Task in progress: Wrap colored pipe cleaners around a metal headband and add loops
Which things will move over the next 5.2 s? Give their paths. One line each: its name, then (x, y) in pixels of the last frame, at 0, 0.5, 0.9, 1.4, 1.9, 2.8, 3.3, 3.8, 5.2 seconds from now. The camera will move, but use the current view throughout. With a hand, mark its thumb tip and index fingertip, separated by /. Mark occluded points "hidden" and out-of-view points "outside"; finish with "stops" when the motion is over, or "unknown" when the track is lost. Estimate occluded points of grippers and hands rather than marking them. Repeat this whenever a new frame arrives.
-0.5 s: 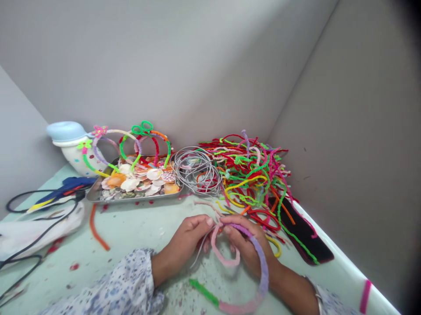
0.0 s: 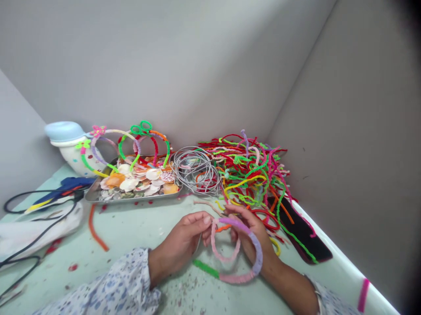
metal headband wrapped in green, pink and purple: (254, 272) (245, 256) (237, 238) (232, 238) (231, 238) (236, 252) (237, 254) (236, 260) (236, 263)
light pink pipe cleaner: (222, 259) (222, 253) (217, 241) (214, 245) (215, 253) (210, 256) (211, 260) (202, 261) (172, 244)
left hand: (213, 218)/(211, 233) (210, 212)/(212, 222) (204, 207)/(205, 210) (207, 215)/(205, 222) (209, 218)/(211, 227) (210, 220)/(211, 223) (211, 224)/(211, 225) (212, 225)/(212, 225) (216, 222)/(211, 226)
right hand: (231, 215)/(226, 208) (246, 214)/(234, 209) (246, 209)/(242, 202) (236, 209)/(232, 207) (238, 209)/(232, 207) (233, 221)/(230, 214) (236, 223)/(232, 223) (235, 229)/(227, 215) (234, 231)/(225, 219)

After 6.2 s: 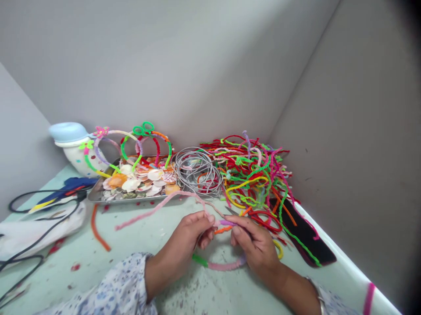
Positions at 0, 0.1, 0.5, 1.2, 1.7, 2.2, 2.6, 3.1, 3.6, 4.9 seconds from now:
light pink pipe cleaner: (168, 199) (168, 201) (178, 192) (177, 182) (191, 190) (182, 185) (191, 177) (193, 174) (189, 181) (195, 198)
left hand: (215, 218)/(213, 230) (216, 219)/(213, 231) (216, 221)/(214, 233) (216, 217)/(215, 232) (217, 221)/(213, 234) (213, 214)/(212, 229) (211, 220)/(215, 218) (212, 222)/(219, 217) (212, 223)/(220, 218) (215, 221)/(218, 223)

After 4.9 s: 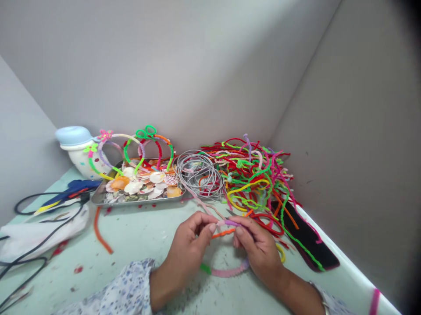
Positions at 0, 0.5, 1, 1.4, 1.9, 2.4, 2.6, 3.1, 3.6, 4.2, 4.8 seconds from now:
light pink pipe cleaner: (197, 200) (196, 203) (217, 231) (219, 238) (220, 244) (219, 247) (218, 249) (218, 251) (218, 252) (221, 249) (220, 248)
left hand: (217, 224)/(220, 226) (217, 223)/(220, 229) (217, 224)/(221, 233) (220, 225)/(222, 232) (220, 225)/(220, 234) (221, 226)/(219, 235) (221, 225)/(219, 236) (221, 226)/(219, 236) (223, 226)/(220, 239) (222, 231)/(222, 232) (218, 228)/(220, 231)

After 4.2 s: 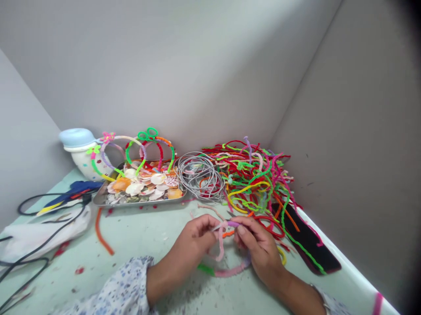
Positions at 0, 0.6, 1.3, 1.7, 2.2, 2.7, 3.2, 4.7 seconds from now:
metal headband wrapped in green, pink and purple: (240, 269) (240, 270) (236, 267) (235, 273) (236, 273) (236, 277) (237, 277) (244, 266)
light pink pipe cleaner: (221, 251) (221, 250) (215, 243) (215, 242) (215, 243) (212, 244) (214, 248) (232, 233)
left hand: (223, 233)/(223, 234) (219, 230)/(220, 232) (213, 223)/(214, 223) (212, 222)/(213, 223) (213, 222)/(213, 226) (214, 223)/(213, 228) (215, 224)/(212, 228) (219, 231)/(219, 230)
right hand: (240, 228)/(231, 222) (239, 229)/(231, 223) (224, 218)/(220, 217) (223, 217)/(218, 220) (221, 222)/(215, 219) (219, 223)/(213, 220) (218, 224)/(213, 224) (234, 207)/(230, 208)

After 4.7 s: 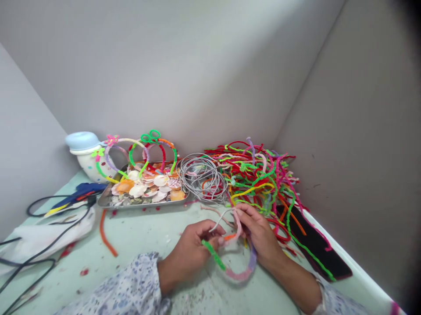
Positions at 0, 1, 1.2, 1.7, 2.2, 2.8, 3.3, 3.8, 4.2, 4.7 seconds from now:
metal headband wrapped in green, pink and purple: (249, 272) (242, 289) (244, 288) (242, 291) (243, 293) (242, 295) (243, 297) (242, 293) (242, 295) (241, 297)
light pink pipe cleaner: (236, 237) (218, 262) (219, 258) (217, 258) (210, 256) (206, 253) (172, 205) (182, 244) (183, 228) (179, 223)
left hand: (223, 235)/(222, 234) (212, 225)/(216, 224) (214, 234)/(220, 231) (216, 232)/(216, 236) (217, 231)/(214, 237) (220, 224)/(214, 235) (210, 210)/(208, 226) (223, 230)/(215, 233) (220, 229)/(214, 239) (220, 229)/(213, 239)
right hand: (238, 210)/(234, 211) (226, 226)/(223, 230) (224, 226)/(221, 229) (223, 230)/(219, 233) (223, 231)/(218, 234) (224, 232)/(218, 233) (223, 231)/(220, 234) (224, 230)/(220, 233) (223, 231)/(218, 233) (223, 232)/(217, 234)

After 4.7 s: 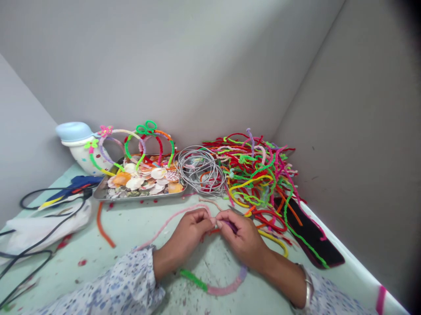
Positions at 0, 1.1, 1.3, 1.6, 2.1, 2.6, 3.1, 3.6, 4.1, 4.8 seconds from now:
light pink pipe cleaner: (176, 214) (175, 212) (174, 212) (174, 213) (174, 216) (175, 215) (175, 203) (179, 207) (178, 213) (179, 217)
left hand: (217, 220)/(210, 229) (214, 222)/(215, 230) (214, 224)/(214, 232) (214, 225)/(216, 234) (213, 228)/(217, 236) (215, 224)/(217, 234) (212, 221)/(218, 217) (210, 221)/(219, 224) stops

